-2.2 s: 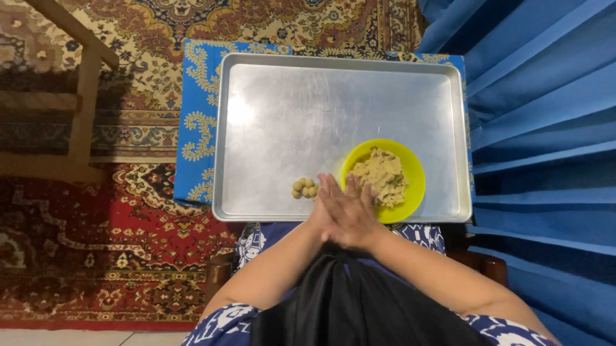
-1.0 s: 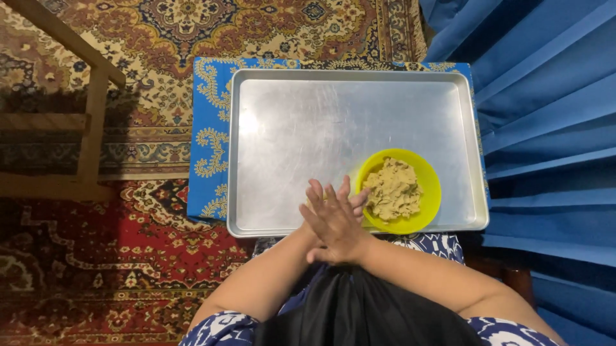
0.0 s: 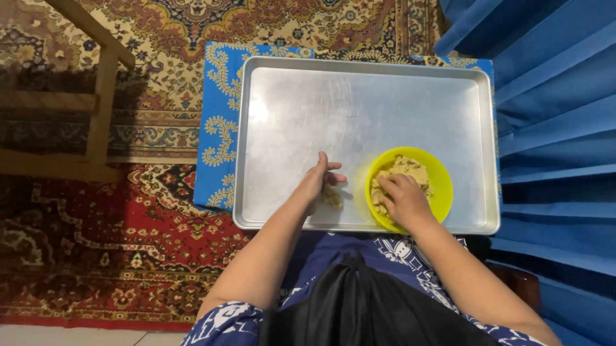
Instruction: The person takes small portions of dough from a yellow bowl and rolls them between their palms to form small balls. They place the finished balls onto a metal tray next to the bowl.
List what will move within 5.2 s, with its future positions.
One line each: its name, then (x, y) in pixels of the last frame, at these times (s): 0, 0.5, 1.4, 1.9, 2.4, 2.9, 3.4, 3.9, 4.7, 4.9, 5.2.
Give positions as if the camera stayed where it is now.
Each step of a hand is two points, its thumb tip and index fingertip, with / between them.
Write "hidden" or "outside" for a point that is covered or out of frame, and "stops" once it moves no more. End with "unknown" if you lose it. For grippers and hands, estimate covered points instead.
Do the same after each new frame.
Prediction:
left hand: (322, 151)/(342, 166) (330, 153)/(334, 160) (355, 181)/(361, 183) (354, 180)/(361, 182) (355, 181)/(362, 183) (347, 176)/(359, 176) (326, 173)/(364, 174) (336, 170)/(368, 175) (328, 167)/(358, 167) (323, 169)/(361, 171) (313, 218)/(325, 181)
right hand: (382, 199)/(379, 180) (380, 194)/(377, 190) (393, 198)/(391, 190) (379, 203)/(382, 195) (386, 196)/(381, 192) (391, 197)/(386, 186) (344, 206)/(340, 209) (346, 207)/(344, 200) (395, 189)/(398, 184) (372, 187)/(380, 168) (325, 236)/(322, 185)

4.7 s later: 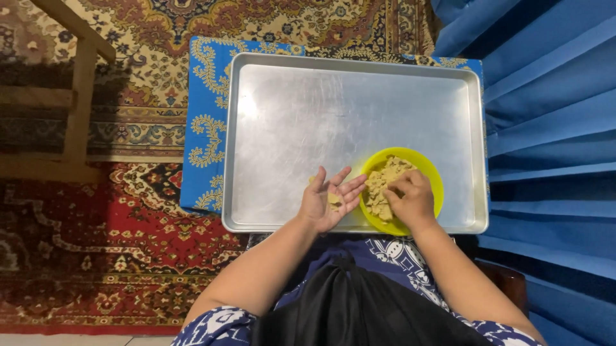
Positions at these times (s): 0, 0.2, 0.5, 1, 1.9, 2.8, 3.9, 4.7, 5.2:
left hand: (320, 167)/(350, 167) (314, 169)/(353, 171) (305, 220)/(317, 182) (314, 170)/(346, 173) (315, 166)/(360, 170) (315, 168)/(362, 171) (326, 197)/(351, 167) (324, 174)/(377, 190) (318, 179)/(368, 177)
right hand: (387, 188)/(390, 184) (364, 187)/(372, 168) (317, 238)/(314, 186) (319, 234)/(321, 184) (321, 227)/(331, 175) (327, 223)/(331, 178) (321, 230)/(333, 169) (332, 209)/(348, 164) (328, 210)/(343, 162)

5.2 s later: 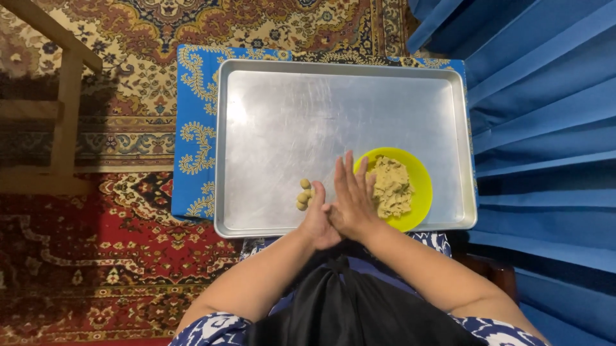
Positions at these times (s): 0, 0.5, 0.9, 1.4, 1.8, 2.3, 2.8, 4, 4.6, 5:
small dough ball: hidden hidden (323, 204) (322, 190) (323, 195) hidden hidden hidden hidden hidden
left hand: (308, 182)/(357, 178) (311, 192)/(349, 186) (296, 166)/(342, 171) (311, 164)/(329, 175) (333, 180)/(338, 169) (301, 169)/(331, 161) (299, 172)/(340, 168) (309, 175)/(328, 160) (291, 173)/(343, 169) (305, 208)/(320, 180)
right hand: (319, 212)/(332, 164) (319, 209)/(333, 161) (353, 194)/(360, 158) (358, 204)/(355, 185) (362, 198)/(358, 179) (296, 228)/(296, 188) (305, 250)/(299, 201) (306, 223)/(313, 176) (310, 232)/(308, 184) (314, 210)/(329, 164)

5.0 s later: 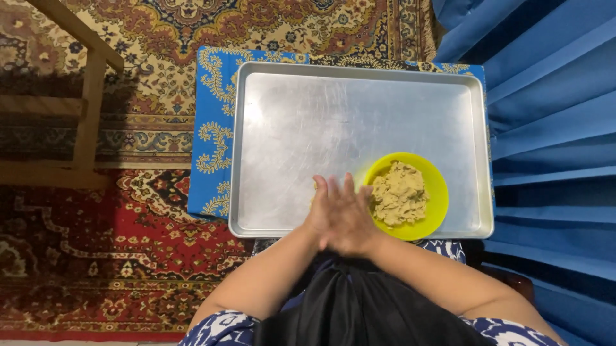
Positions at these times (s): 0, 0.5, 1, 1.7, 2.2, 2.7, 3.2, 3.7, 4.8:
small dough ball: hidden (344, 209) (333, 199) (319, 187) stops
left hand: (320, 212)/(335, 184) (323, 162)/(356, 173) (300, 151)/(320, 164) (360, 191)/(358, 189) (361, 191)/(358, 193) (349, 181)/(352, 180) (332, 171)/(362, 176) (328, 172)/(365, 182) (305, 167)/(357, 171)
right hand: (327, 213)/(343, 168) (334, 214)/(335, 169) (369, 198)/(371, 184) (372, 206)/(370, 193) (380, 197)/(374, 188) (383, 200)/(377, 192) (336, 212)/(335, 202) (346, 210)/(341, 196) (372, 199)/(375, 189)

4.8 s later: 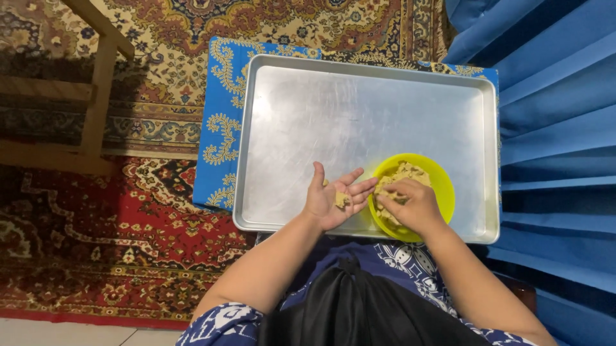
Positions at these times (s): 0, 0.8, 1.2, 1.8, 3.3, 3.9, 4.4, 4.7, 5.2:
left hand: (312, 162)/(364, 169) (314, 177)/(359, 172) (315, 167)/(371, 165) (330, 171)/(378, 167) (335, 169)/(370, 178) (340, 171)/(353, 169) (320, 168)/(366, 174) (316, 167)/(358, 167) (328, 164)/(378, 169)
right hand: (378, 197)/(382, 187) (318, 247)/(321, 193) (322, 240)/(330, 188) (334, 203)/(360, 154) (343, 213)/(342, 207) (391, 196)/(389, 192) (343, 199)/(353, 162) (329, 223)/(336, 173) (335, 200)/(354, 154)

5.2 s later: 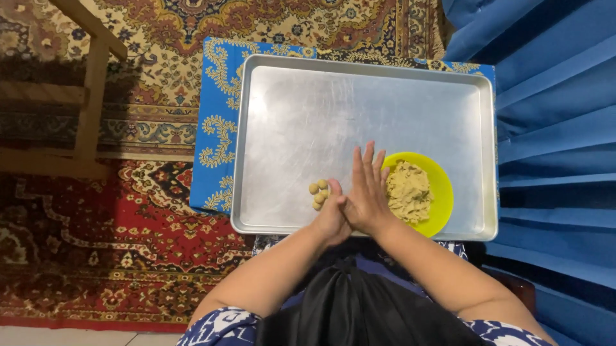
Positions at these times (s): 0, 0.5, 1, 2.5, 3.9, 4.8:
left hand: (325, 165)/(375, 169) (323, 194)/(363, 182) (322, 235)/(326, 171) (313, 165)/(362, 167) (328, 154)/(331, 164) (355, 177)/(357, 179)
right hand: (333, 201)/(351, 154) (329, 203)/(346, 157) (330, 216)/(347, 163) (329, 217)/(341, 173) (376, 204)/(380, 197) (384, 204)/(380, 194)

